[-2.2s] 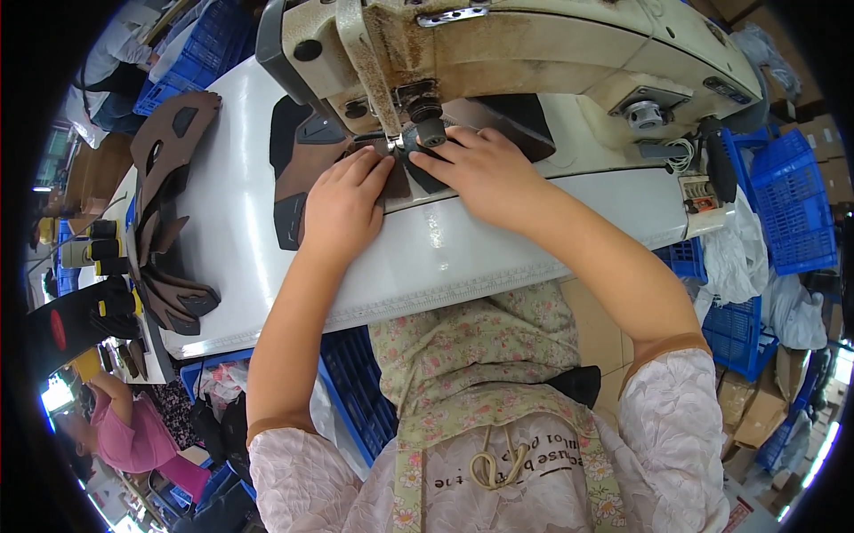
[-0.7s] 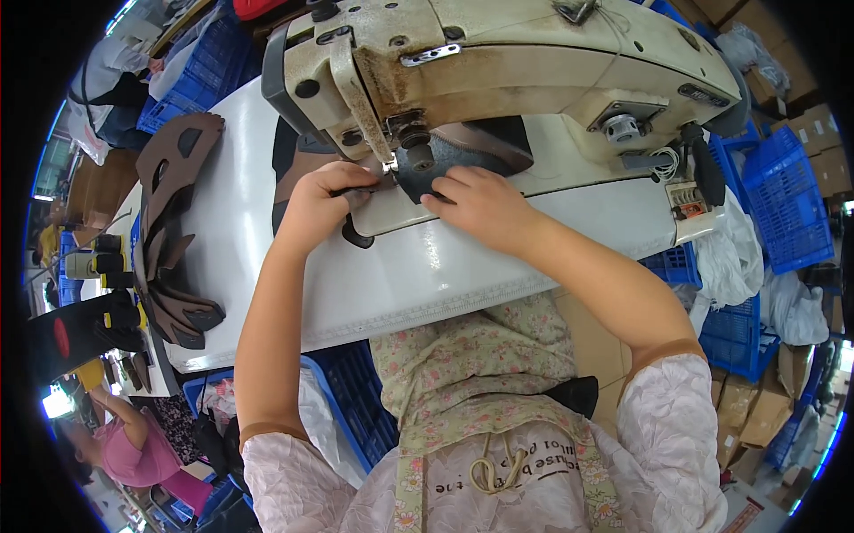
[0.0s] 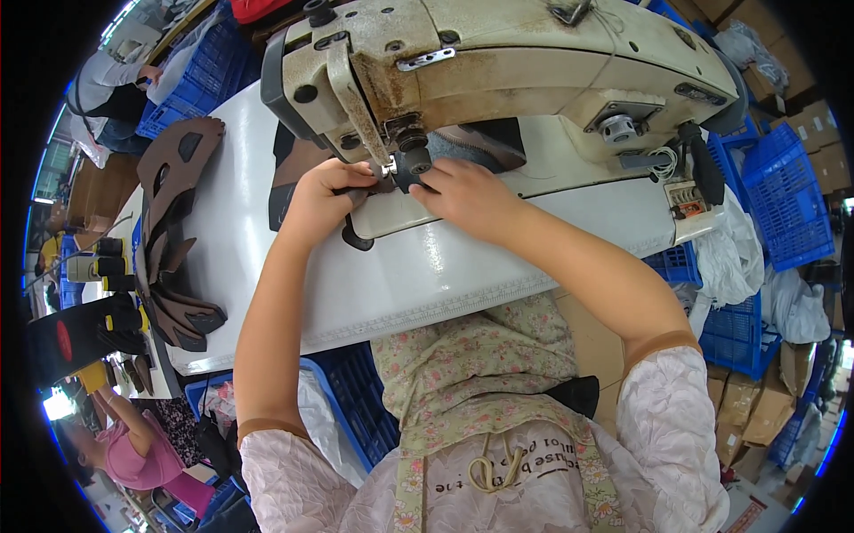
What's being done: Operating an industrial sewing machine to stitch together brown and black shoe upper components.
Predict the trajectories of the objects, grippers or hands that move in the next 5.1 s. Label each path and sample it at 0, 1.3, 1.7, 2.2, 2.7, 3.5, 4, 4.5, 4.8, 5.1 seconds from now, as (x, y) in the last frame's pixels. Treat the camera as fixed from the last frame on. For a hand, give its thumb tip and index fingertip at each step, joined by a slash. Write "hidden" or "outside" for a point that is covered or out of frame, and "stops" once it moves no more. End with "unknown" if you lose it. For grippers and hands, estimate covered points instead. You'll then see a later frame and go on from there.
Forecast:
brown and black shoe upper: (384, 179) (384, 177) (449, 144) (454, 140) stops
left hand: (354, 200)/(370, 180) (353, 202)/(375, 181) (354, 197)/(377, 173) (358, 181)/(375, 164) (360, 175)/(374, 162) (360, 179)/(375, 162) (354, 182)/(374, 161) stops
right hand: (427, 202)/(426, 193) (427, 200)/(418, 185) (424, 195)/(417, 183) (416, 183)/(419, 182) (422, 184)/(420, 179) (424, 185)/(420, 178) (423, 184)/(419, 177) (424, 183)/(420, 177) (423, 183)/(419, 177) (434, 194)/(427, 185)

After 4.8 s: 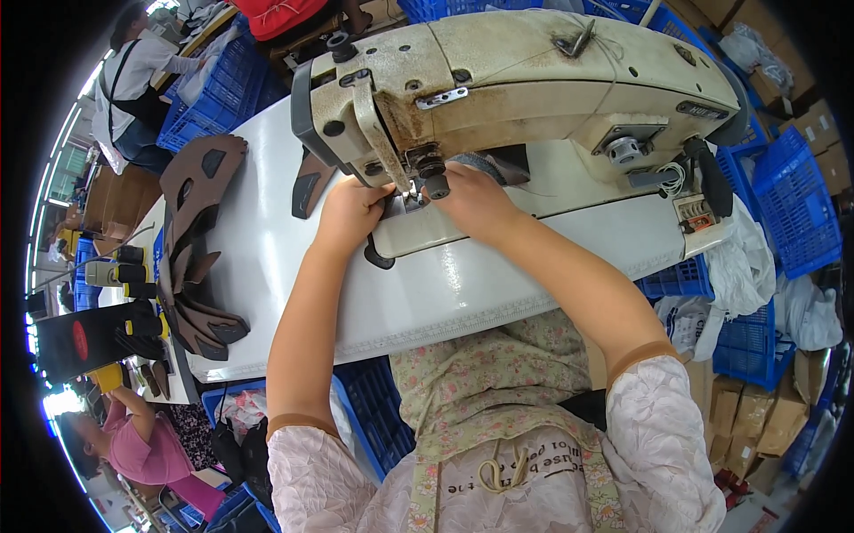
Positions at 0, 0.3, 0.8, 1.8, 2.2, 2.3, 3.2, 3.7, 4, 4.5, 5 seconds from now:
brown and black shoe upper: (478, 164) (476, 166) (426, 167) (309, 207) (315, 205) (315, 207) (263, 238) (275, 228) (260, 238) (249, 247) (234, 253)
orange thread snips: (697, 224) (697, 224) (685, 227) (367, 263) (389, 246) (390, 257) (362, 244) (388, 263) (530, 245) (701, 229) (701, 229)
left hand: (376, 200)/(393, 183) (373, 203)/(393, 182) (350, 202)/(375, 180) (388, 226)/(383, 200) (396, 218)/(397, 210) (388, 214)/(398, 201) (311, 249)/(317, 216) (313, 246)/(321, 217) (294, 254)/(304, 222) (283, 258)/(292, 227) (284, 266)/(292, 235)
right hand: (442, 204)/(438, 199) (452, 215)/(445, 207) (692, 228)/(688, 221) (351, 273)/(383, 184) (353, 245)/(368, 182) (380, 252)/(381, 214) (358, 217)/(349, 228) (378, 231)/(369, 236) (633, 210)/(633, 194) (711, 171)/(712, 161) (653, 113)/(655, 97)

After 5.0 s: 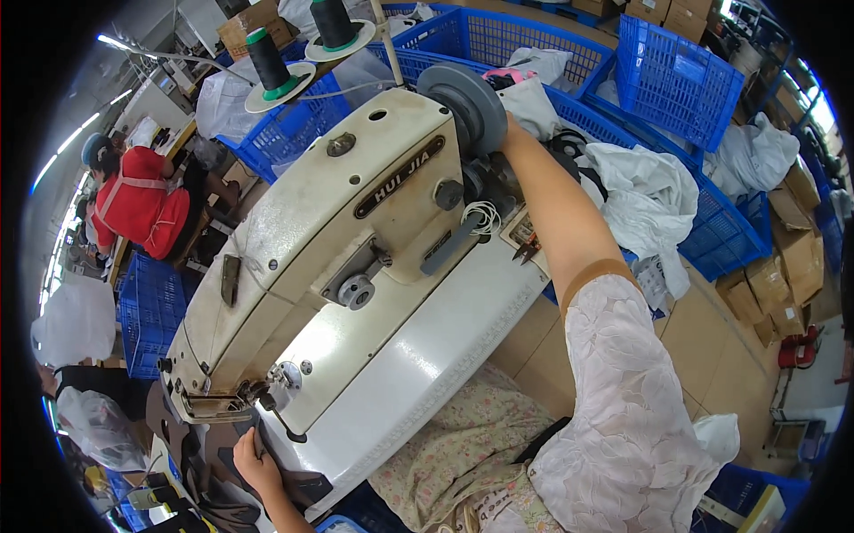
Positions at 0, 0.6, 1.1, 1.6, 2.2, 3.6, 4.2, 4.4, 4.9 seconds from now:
brown and black shoe upper: (220, 460) (215, 454) (210, 496) outside (356, 495) (378, 469) (371, 470) stops
black leather patch: hidden (561, 31) (266, 482) (411, 468) (331, 446) (340, 409) (289, 438) (290, 436) (315, 431)
left hand: (259, 454)/(250, 431) (209, 447)/(201, 445) (224, 532)/(216, 522) outside (308, 434)/(305, 437) (321, 370)/(309, 369) (274, 397)/(276, 390) (282, 399)/(282, 389) (291, 406)/(284, 405)
right hand: (470, 137)/(464, 119) (529, 47)/(535, 62) outside/(296, 502) (371, 493)/(338, 478) (360, 456)/(346, 452) (359, 428)/(346, 398) (348, 427)/(332, 397) stops

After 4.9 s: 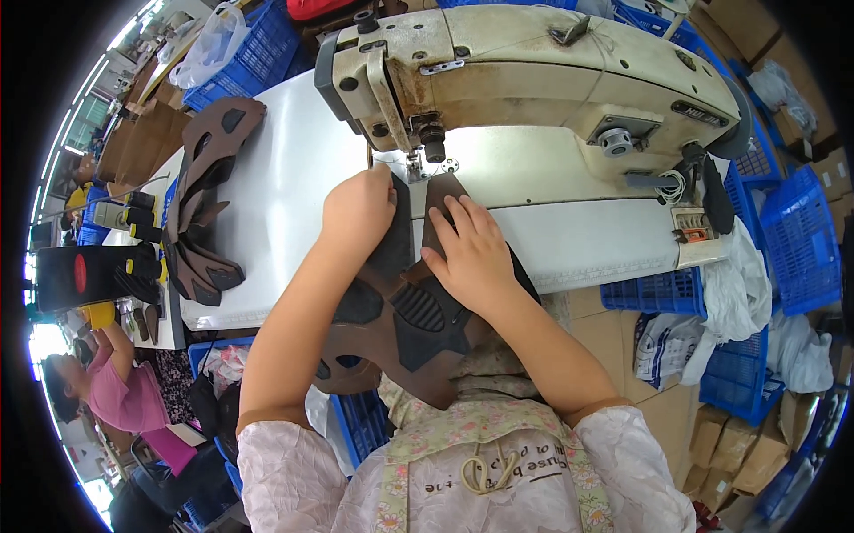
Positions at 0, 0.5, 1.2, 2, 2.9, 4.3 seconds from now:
brown and black shoe upper: (416, 306) (423, 311) (423, 312) (423, 309) (425, 292) (428, 290)
black leather patch: (391, 233) (408, 211) (412, 205) (411, 197) (401, 175) (403, 173)
left hand: (389, 192)/(381, 187) (402, 226)/(402, 200) (411, 224)/(413, 194) (412, 226)/(413, 197) (408, 209)/(406, 180) (407, 207)/(409, 178)
right hand: (427, 251)/(438, 211) (439, 250)/(437, 214) (446, 249)/(441, 215) (444, 252)/(441, 215) (437, 228)/(431, 194) (438, 225)/(432, 192)

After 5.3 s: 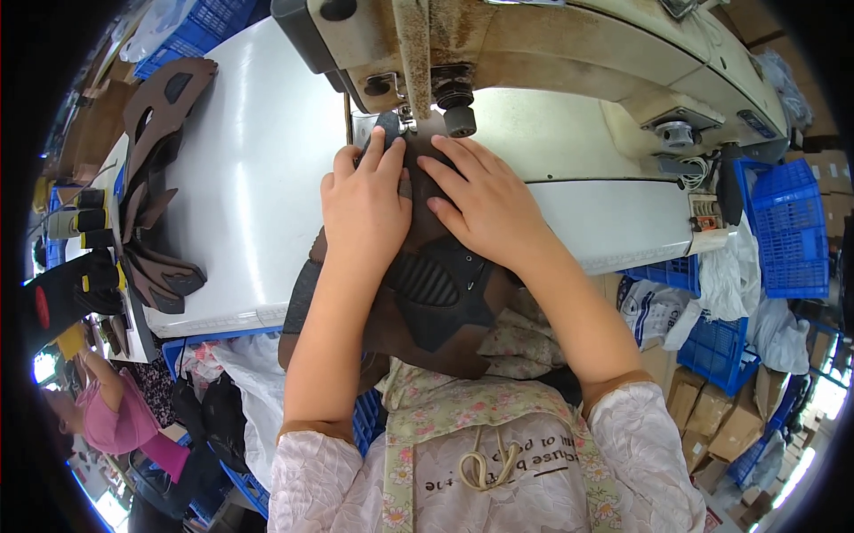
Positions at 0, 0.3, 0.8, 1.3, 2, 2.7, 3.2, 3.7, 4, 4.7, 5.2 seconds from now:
brown and black shoe upper: (424, 280) (425, 277) (420, 274) (424, 262) (429, 259) (426, 232) (423, 211) (419, 198) (415, 189) (411, 191) (448, 199)
black leather patch: (388, 133) (388, 138) (385, 133) (382, 130) (379, 147) (372, 143) (364, 131) (359, 117) (358, 109) (362, 116) (356, 127)
left hand: (394, 178)/(397, 141) (402, 192)/(405, 155) (404, 186)/(406, 152) (406, 172)/(408, 142) (413, 230)/(404, 180) (410, 207)/(397, 182) (404, 186)/(391, 164) (401, 164)/(388, 145) (399, 155)/(388, 134) (384, 160)/(379, 131) (413, 210)/(379, 167)
right hand: (436, 202)/(431, 161) (435, 228)/(437, 174) (428, 245)/(442, 180) (430, 234)/(443, 166) (435, 227)/(442, 167) (429, 198)/(442, 142) (428, 171)/(442, 123) (424, 150)/(438, 111) (424, 142)/(438, 109) (434, 169)/(449, 123) (530, 169)/(525, 130)

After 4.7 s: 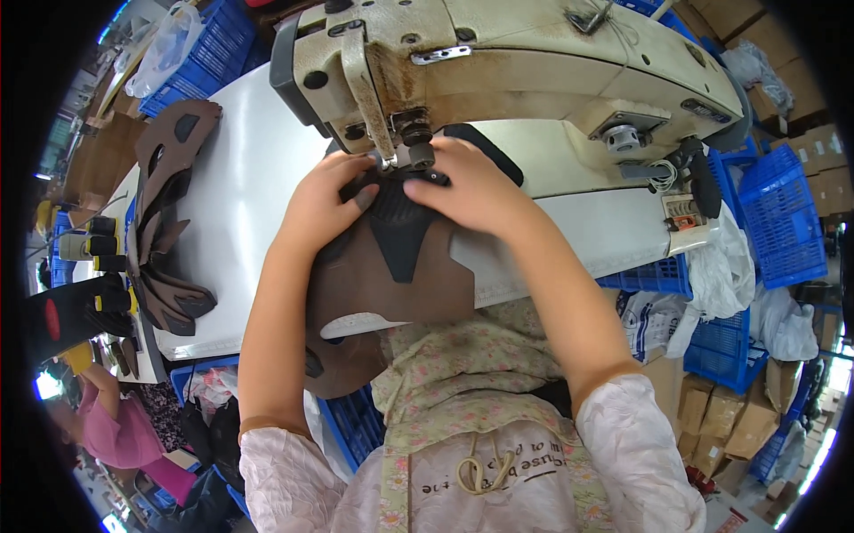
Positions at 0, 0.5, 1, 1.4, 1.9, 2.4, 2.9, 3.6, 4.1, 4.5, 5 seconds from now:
brown and black shoe upper: (396, 220) (429, 225) (458, 208) (466, 209) (465, 214) (465, 210) (467, 209) (463, 200) (463, 200) (456, 208) (463, 195)
black leather patch: (350, 155) (345, 165) (364, 186) (369, 189) (368, 189) (369, 188) (367, 182) (358, 167) stops
left hand: (371, 193)/(366, 167) (399, 237)/(367, 199) (326, 207)/(362, 163) (335, 205)/(371, 173) (334, 201)/(369, 171) (332, 196)/(368, 170) (331, 193)/(368, 165) (332, 171)/(365, 148) stops
right hand: (414, 198)/(425, 156) (501, 190)/(494, 156) (390, 261)/(389, 218) (383, 250)/(380, 219) (391, 254)/(387, 235) (385, 248)/(387, 243) (382, 245)/(383, 243) (367, 225)/(371, 229) (366, 227)/(369, 222) (413, 398)/(413, 376) (435, 316)/(483, 239)

